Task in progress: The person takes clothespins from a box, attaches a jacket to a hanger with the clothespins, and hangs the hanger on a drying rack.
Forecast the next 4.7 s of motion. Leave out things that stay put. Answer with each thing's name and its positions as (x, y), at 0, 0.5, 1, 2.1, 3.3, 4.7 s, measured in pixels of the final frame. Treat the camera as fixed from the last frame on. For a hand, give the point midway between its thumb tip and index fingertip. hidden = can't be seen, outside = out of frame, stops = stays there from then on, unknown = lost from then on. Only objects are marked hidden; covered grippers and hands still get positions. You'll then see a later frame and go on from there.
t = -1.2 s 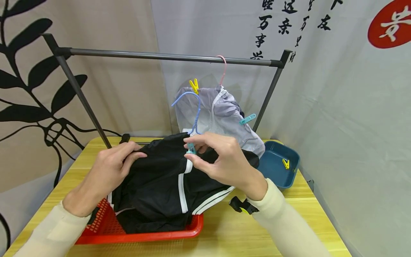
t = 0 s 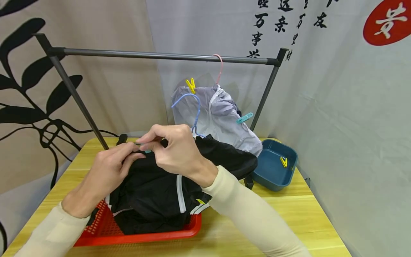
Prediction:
teal clothespin: (147, 149) (142, 149) (143, 145) (140, 148) (132, 146) (131, 146)
left hand: (139, 155) (140, 155) (140, 156) (138, 155) (130, 154) (129, 155)
right hand: (139, 143) (137, 145) (134, 144) (161, 159) (255, 141) (271, 153)

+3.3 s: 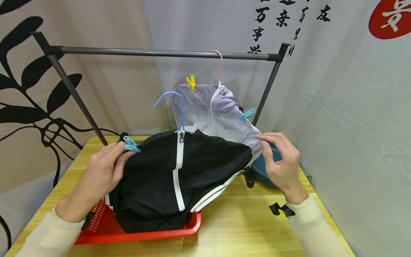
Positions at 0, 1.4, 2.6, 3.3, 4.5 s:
yellow clothespin: (285, 161) (285, 161) (285, 161) (277, 163) (278, 152)
right hand: (256, 139) (273, 150) (277, 159) (274, 163) (274, 150)

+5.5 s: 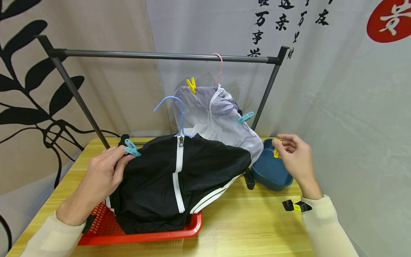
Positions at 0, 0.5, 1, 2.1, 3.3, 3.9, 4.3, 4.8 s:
yellow clothespin: (277, 150) (275, 150) (262, 149) (234, 143) (223, 147) stops
right hand: (271, 139) (270, 139) (256, 141) (231, 139) (219, 142) (220, 140) (220, 152) (221, 156)

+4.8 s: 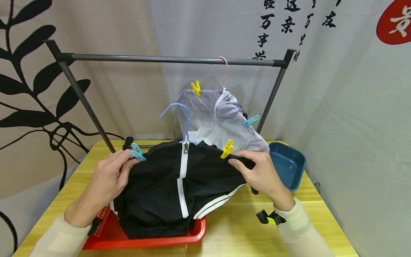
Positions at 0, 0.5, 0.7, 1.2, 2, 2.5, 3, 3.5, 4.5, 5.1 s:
black jacket on blue hanger: (177, 184) (178, 185) (179, 184) (182, 182) (189, 175) stops
teal clothespin: (137, 152) (139, 151) (141, 151) (149, 137) (163, 122) (169, 118) (171, 118) (170, 118) (172, 115) (174, 115)
yellow clothespin: (227, 149) (229, 151) (230, 151) (238, 147) (245, 142) (249, 143) stops
red plastic basket: (142, 210) (142, 210) (142, 210) (142, 210) (142, 210) (142, 210) (142, 210) (139, 205) hidden (130, 203)
left hand: (137, 160) (138, 159) (138, 160) (129, 149) (153, 176) (152, 172) (105, 172) (98, 178) unknown
right hand: (226, 160) (228, 162) (229, 163) (236, 159) (243, 154) (246, 154) (246, 155) stops

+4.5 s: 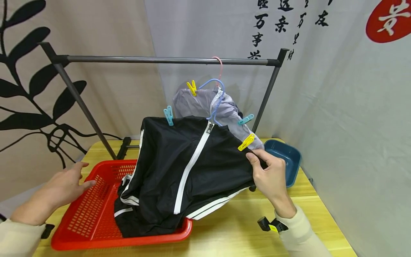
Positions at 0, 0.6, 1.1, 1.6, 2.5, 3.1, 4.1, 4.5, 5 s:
black jacket on blue hanger: (186, 172) (188, 172) (189, 177) (189, 182) (190, 184) (192, 180) (199, 177) (199, 174) (200, 156)
teal clothespin: (169, 116) (171, 115) (168, 125) (165, 136) (166, 141) (172, 132) (177, 129) (176, 129) (176, 111)
yellow clothespin: (246, 142) (246, 144) (242, 149) (236, 155) (233, 159) (238, 155) (242, 156) (239, 157) (237, 151)
right hand: (243, 155) (242, 156) (239, 161) (235, 168) (232, 171) (236, 168) (239, 168) (236, 169) (231, 165)

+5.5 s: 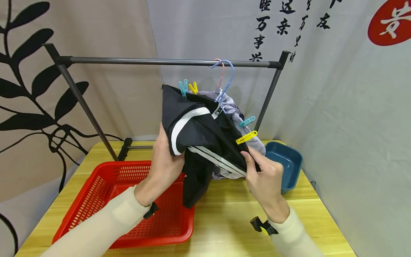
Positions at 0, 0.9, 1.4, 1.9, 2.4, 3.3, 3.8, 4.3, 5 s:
black jacket on blue hanger: (205, 137) (216, 138) (217, 139) (216, 141) (213, 147) (215, 148) (214, 149) (214, 148) (204, 132)
teal clothespin: (184, 88) (191, 85) (192, 85) (190, 86) (181, 95) (185, 96) (184, 97) (183, 97) (176, 77)
yellow clothespin: (247, 137) (253, 122) (255, 122) (252, 120) (244, 125) (248, 127) (246, 129) (246, 128) (237, 107)
left hand: (177, 130) (195, 142) (190, 142) (206, 161) (213, 172) (134, 132) (85, 118) (90, 120) (92, 122)
right hand: (238, 151) (248, 135) (249, 135) (248, 134) (241, 138) (244, 141) (242, 142) (241, 141) (233, 121)

